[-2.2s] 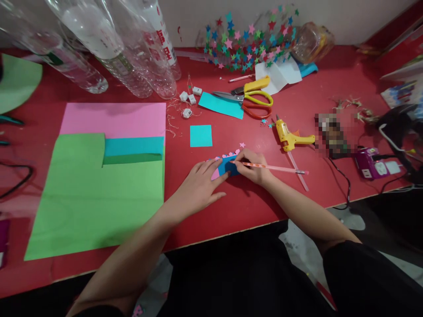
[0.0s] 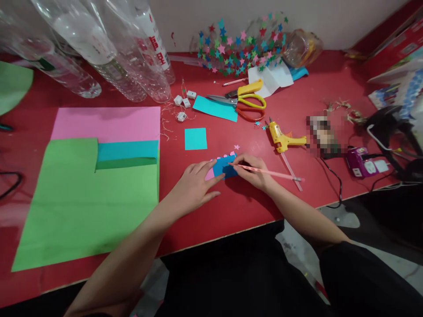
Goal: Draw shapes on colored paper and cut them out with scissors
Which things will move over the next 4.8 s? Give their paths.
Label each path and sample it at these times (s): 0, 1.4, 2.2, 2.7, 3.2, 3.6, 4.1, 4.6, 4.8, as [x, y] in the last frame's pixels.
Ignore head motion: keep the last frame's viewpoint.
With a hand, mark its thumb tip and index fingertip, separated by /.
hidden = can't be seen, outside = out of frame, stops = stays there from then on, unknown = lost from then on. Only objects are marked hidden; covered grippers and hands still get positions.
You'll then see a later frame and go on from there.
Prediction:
pink pencil: [266, 172] [277, 181] [259, 174] [258, 174] [263, 173] [263, 171] [264, 167] stops
right hand: [236, 166]/[235, 167] [251, 159]/[244, 163] [226, 167]/[227, 168] [230, 171]/[228, 169] [232, 169]/[232, 170] [232, 169]/[234, 171] stops

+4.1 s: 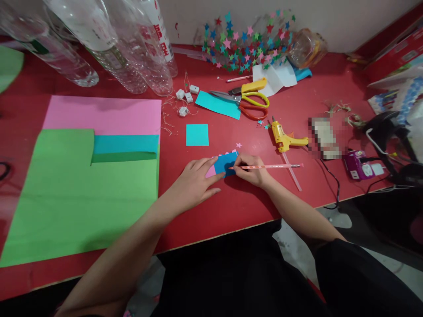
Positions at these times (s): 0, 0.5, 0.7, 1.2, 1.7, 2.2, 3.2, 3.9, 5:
pink pencil: [266, 166] [265, 166] [266, 166] [265, 168] [268, 168] [269, 168] [264, 173] [268, 172] [266, 177]

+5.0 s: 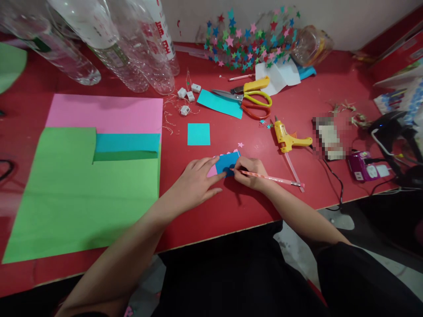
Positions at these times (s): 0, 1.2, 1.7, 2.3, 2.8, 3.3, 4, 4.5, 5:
pink pencil: [268, 178] [274, 156] [273, 159] stops
right hand: [236, 170]/[238, 174] [242, 152]/[244, 159] [240, 158]/[242, 160] [238, 161]/[240, 163] [238, 160]/[242, 163] [238, 161]/[243, 165] [239, 160]/[243, 164] [239, 162]/[243, 164] [239, 157]/[242, 161]

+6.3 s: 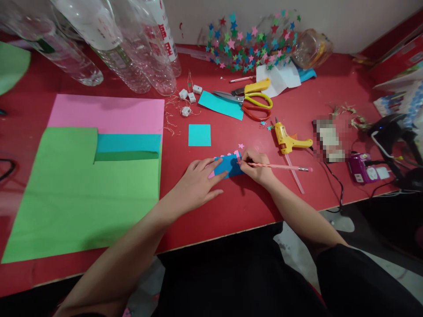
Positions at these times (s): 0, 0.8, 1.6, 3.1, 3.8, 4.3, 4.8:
pink pencil: [275, 166] [267, 170] [274, 170] [259, 172] [245, 178] [248, 164] [252, 150]
small dark blue paper rectangle: [227, 166] [227, 166] [227, 166] [227, 167] [230, 166] [233, 152] [237, 137]
left hand: [221, 190]/[227, 173] [221, 189]/[227, 173] [221, 190]/[227, 173] [222, 186]/[226, 174] [215, 175]/[222, 163] [215, 180]/[224, 167] [216, 181]/[226, 169]
right hand: [241, 163]/[246, 165] [235, 163]/[238, 165] [242, 161]/[245, 162] [238, 158]/[234, 154] [232, 173]/[226, 160] unknown

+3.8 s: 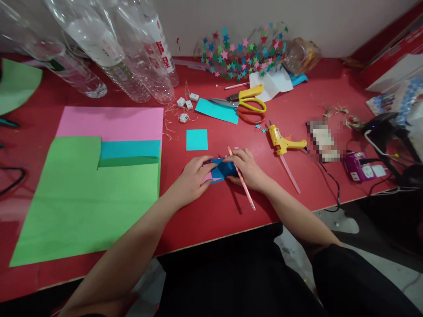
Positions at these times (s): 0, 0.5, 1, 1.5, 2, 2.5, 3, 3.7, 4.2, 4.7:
pink pencil: [241, 179] [244, 166] [247, 152] [238, 146] [248, 162] [240, 180] [255, 171] [263, 170] [256, 175] [256, 174]
small dark blue paper rectangle: [226, 168] [229, 155] [233, 140] [227, 137] stops
pink paper strip with notched edge: [210, 178] [210, 178] [210, 178] [210, 178] [210, 178] [220, 175] [233, 167] [225, 169] stops
left hand: [212, 177]/[219, 165] [212, 182]/[221, 170] [213, 183]/[222, 171] [213, 182]/[222, 172] [214, 181]/[221, 167] [216, 182]/[219, 166] [213, 180]/[219, 168] [214, 182]/[220, 179] [212, 183]/[220, 183] [211, 184]/[220, 183]

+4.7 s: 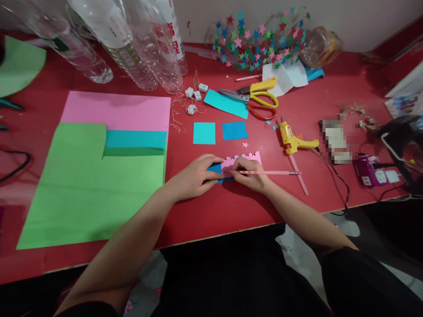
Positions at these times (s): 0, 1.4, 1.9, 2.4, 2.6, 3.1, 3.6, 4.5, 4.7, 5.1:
pink pencil: [264, 173] [267, 173] [270, 173] [266, 174] [264, 174] [262, 175] [267, 178] [267, 183] [266, 184] [265, 177]

